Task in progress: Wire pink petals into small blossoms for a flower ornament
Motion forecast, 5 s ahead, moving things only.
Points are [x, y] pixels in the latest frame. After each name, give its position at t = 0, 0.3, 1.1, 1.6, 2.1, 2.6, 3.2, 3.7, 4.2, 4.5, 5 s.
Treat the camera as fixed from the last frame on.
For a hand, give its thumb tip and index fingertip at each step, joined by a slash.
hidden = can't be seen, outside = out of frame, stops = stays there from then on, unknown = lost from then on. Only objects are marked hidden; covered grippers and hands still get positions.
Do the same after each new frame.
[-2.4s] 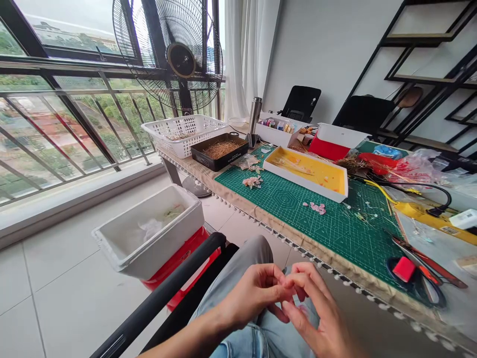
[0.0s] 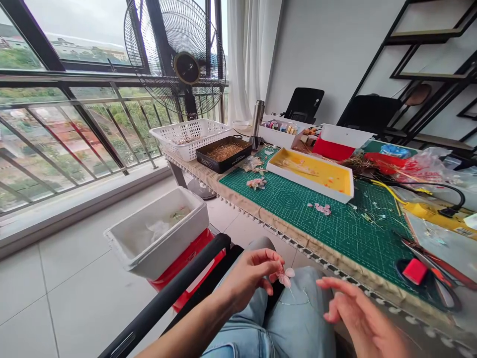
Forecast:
pink petal blossom on thin wire: [286, 276] [290, 284] [279, 272] [284, 281] [286, 277] [289, 284] [299, 301] [297, 302] [297, 307] [297, 312] [295, 312]
left hand: [284, 264]/[282, 267] [290, 273]/[287, 277] [276, 266]/[279, 272] [280, 275]/[284, 280] [284, 271]/[284, 278] [288, 285]/[289, 289] [297, 287]/[291, 290] [293, 284]/[292, 291] [291, 287]/[291, 293] [293, 293]/[294, 298] [291, 296]/[294, 301]
right hand: [330, 295]/[316, 278] [299, 280]/[292, 284] [306, 296]/[299, 312] [351, 261]/[344, 272] [329, 303]/[313, 299] [328, 278]/[324, 299] [315, 294]/[329, 331] [314, 294]/[335, 332] [309, 296]/[331, 333] [309, 298]/[333, 335] [308, 297]/[329, 333]

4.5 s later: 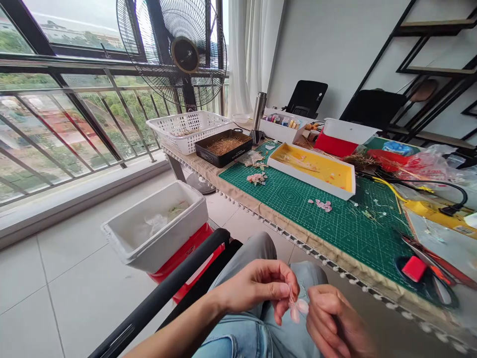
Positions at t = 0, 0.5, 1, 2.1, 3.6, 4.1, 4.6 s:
pink petal blossom on thin wire: [297, 307] [295, 308] [293, 310] [295, 297] [277, 257] [271, 248] [279, 258]
left hand: [294, 290]/[294, 294] [293, 292]/[295, 296] [292, 294]/[294, 298] [290, 287]/[295, 291] [276, 251]/[272, 253] [269, 242]/[266, 247] [273, 258]/[274, 260]
right hand: [310, 294]/[332, 330] [308, 293]/[329, 328] [309, 293]/[330, 328] [317, 274]/[303, 275] [279, 273]/[266, 284] unknown

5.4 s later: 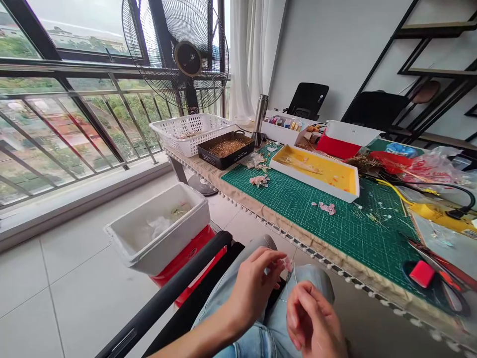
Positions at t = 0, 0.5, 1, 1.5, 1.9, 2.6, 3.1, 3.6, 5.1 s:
pink petal blossom on thin wire: [287, 264] [287, 263] [287, 265] [288, 266] [295, 275] [295, 279] [301, 299] [304, 302] [309, 333]
left hand: [282, 264]/[289, 259] [281, 264]/[290, 261] [280, 266]/[292, 260] [280, 267]/[290, 260] [289, 278]/[299, 271] [291, 278]/[299, 276] [303, 287]/[305, 299] [310, 306]/[311, 290] [314, 329]/[321, 330]
right hand: [295, 281]/[298, 310] [293, 282]/[296, 307] [300, 283]/[304, 313] [304, 282]/[309, 309] [298, 277]/[298, 300] [301, 266]/[301, 272] [318, 253]/[323, 265] [324, 253]/[329, 272] [347, 269]/[339, 277]

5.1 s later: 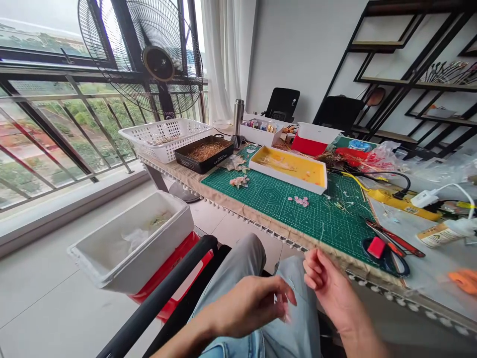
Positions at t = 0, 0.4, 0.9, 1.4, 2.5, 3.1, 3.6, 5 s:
pink petal blossom on thin wire: [285, 314] [268, 282] [270, 283] [270, 284] [275, 269] [264, 262] [249, 245] [267, 269]
left hand: [289, 310]/[296, 309] [271, 282]/[276, 270] [271, 285]/[279, 274] [272, 287]/[279, 275] [279, 270]/[275, 256] [259, 259]/[264, 249] [249, 244]/[251, 232] [269, 259]/[265, 267]
right hand: [315, 251]/[310, 260] [320, 268]/[322, 287] [292, 304]/[308, 331] [289, 299]/[304, 330] [301, 270]/[297, 256] [253, 301]/[260, 321] [259, 301]/[253, 281] [264, 271]/[263, 276]

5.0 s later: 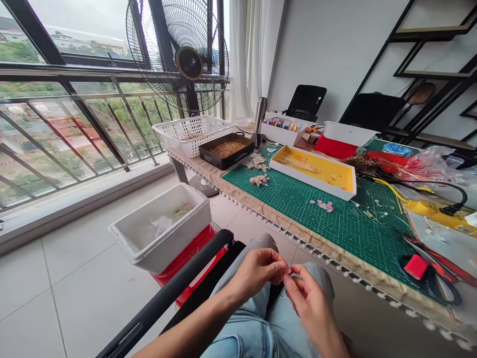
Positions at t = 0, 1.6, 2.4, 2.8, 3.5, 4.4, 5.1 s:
pink petal blossom on thin wire: [288, 271] [273, 254] [279, 268] [274, 268] [276, 270] [290, 276] [267, 251]
left hand: [291, 261]/[285, 269] [278, 249]/[275, 260] [282, 262]/[283, 270] [274, 265]/[276, 271] [275, 268]/[280, 270] [289, 277]/[291, 279] [266, 246]/[265, 251]
right hand: [284, 273]/[282, 278] [315, 296]/[310, 281] [303, 252]/[301, 261] [303, 249]/[301, 256] [280, 270]/[277, 275] [307, 256]/[304, 264] unknown

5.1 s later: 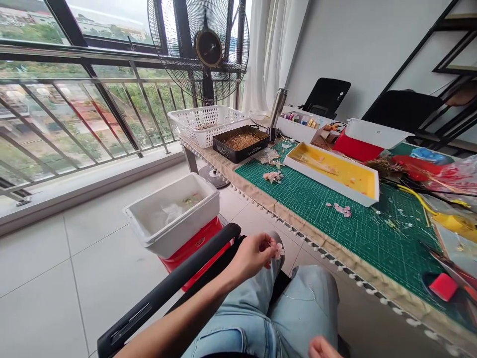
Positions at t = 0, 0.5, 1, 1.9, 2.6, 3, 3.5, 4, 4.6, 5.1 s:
pink petal blossom on thin wire: [278, 251] [283, 257] [283, 255] [282, 263] [286, 262] [291, 264] [298, 272] [300, 282] [285, 269] [283, 264]
left hand: [277, 246]/[275, 250] [284, 252]/[284, 241] [284, 251]/[286, 238] [283, 260]/[286, 248] [285, 258]/[290, 248] [296, 262]/[295, 265] [304, 272]/[300, 274] [307, 277]/[303, 277] [285, 261]/[287, 266] [282, 257]/[285, 261]

